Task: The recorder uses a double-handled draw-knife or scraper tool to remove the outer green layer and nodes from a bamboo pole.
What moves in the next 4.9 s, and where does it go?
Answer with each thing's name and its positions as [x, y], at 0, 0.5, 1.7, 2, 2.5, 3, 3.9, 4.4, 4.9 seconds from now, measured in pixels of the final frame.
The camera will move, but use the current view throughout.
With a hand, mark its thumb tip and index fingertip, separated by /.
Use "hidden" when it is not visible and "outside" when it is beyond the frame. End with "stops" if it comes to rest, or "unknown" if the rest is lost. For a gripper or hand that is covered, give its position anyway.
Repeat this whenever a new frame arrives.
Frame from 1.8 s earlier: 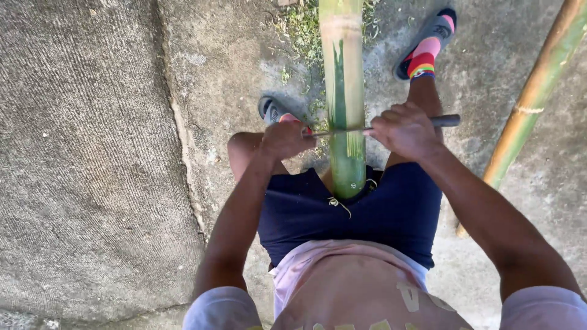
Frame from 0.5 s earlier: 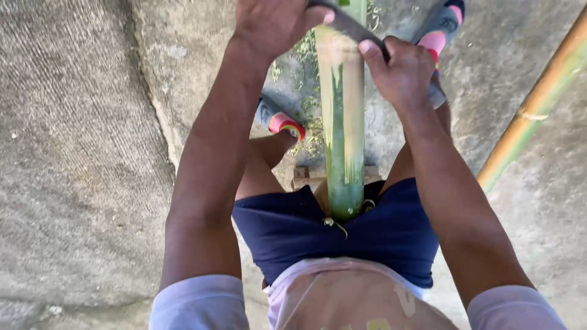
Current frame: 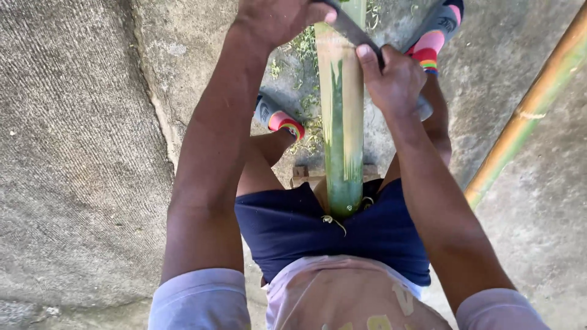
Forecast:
dark metal draw-knife scraper: [361, 40] [359, 51] [362, 238] [362, 233] [350, 119] [356, 112] [360, 207] [358, 162] [357, 113]
right hand: [358, 39]/[381, 61] [357, 62]/[384, 72] [358, 241]/[385, 238] [359, 235]/[384, 232] [354, 130]/[385, 132] [363, 129]/[388, 124] [359, 210]/[383, 211] unknown

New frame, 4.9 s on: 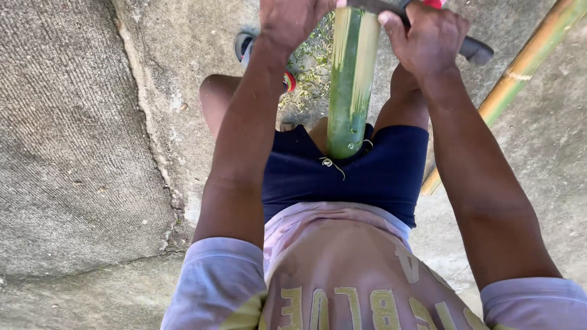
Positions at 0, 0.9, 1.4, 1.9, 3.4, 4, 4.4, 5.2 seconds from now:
dark metal draw-knife scraper: [385, 6] [379, 110] [385, 65] [391, 13] [389, 122] [399, 72] [407, 33] [394, 152]
right hand: [390, 21]/[410, 27] [376, 117]/[398, 122] unknown

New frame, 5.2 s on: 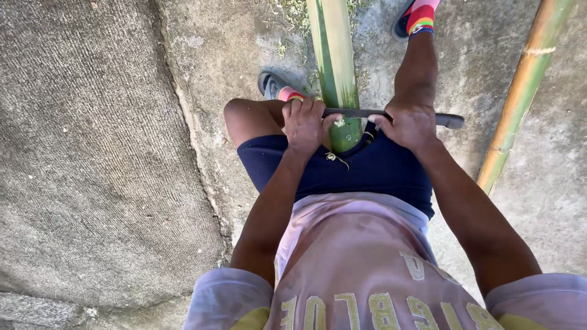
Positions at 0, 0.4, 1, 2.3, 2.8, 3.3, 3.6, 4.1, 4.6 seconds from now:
dark metal draw-knife scraper: [371, 114] [361, 10] outside [366, 11] outside [361, 12] [358, 39] [359, 52] [359, 57]
right hand: [370, 118]/[391, 120] [363, 20]/[386, 21] [361, 10]/[377, 0] [365, 20]/[389, 22] outside [364, 21]/[389, 17] [362, 45]/[388, 41] [364, 60]/[391, 55] [366, 65]/[393, 60]

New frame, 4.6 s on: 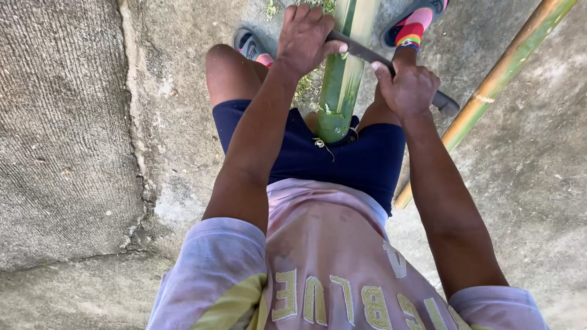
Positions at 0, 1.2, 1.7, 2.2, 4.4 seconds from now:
dark metal draw-knife scraper: [372, 57] [368, 88] [378, 46] [388, 2] [398, 8]
left hand: [348, 52]/[329, 30] [343, 82]/[326, 66] unknown
right hand: [374, 67]/[395, 71] [369, 96]/[390, 106] unknown

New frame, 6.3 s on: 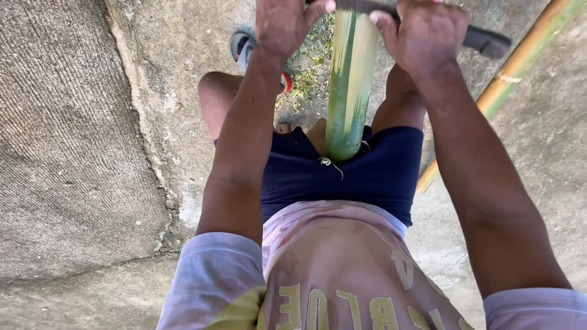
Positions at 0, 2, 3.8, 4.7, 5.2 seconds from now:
dark metal draw-knife scraper: [385, 8] [375, 32] [492, 4] [385, 92] [385, 62]
left hand: [332, 9]/outside [323, 33]/[300, 3] outside [351, 88]/[328, 75] unknown
right hand: [383, 21]/[402, 15] [367, 39]/[392, 44] unknown

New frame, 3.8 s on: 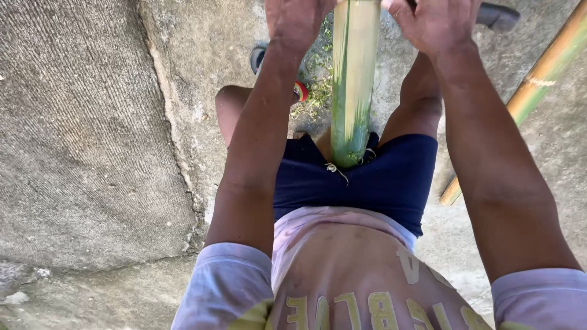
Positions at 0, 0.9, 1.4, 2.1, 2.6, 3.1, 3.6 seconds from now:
dark metal draw-knife scraper: [491, 15] [383, 106] [382, 77] [379, 32] [385, 134] [389, 151] [395, 78]
left hand: outside [348, 104]/[325, 92] unknown

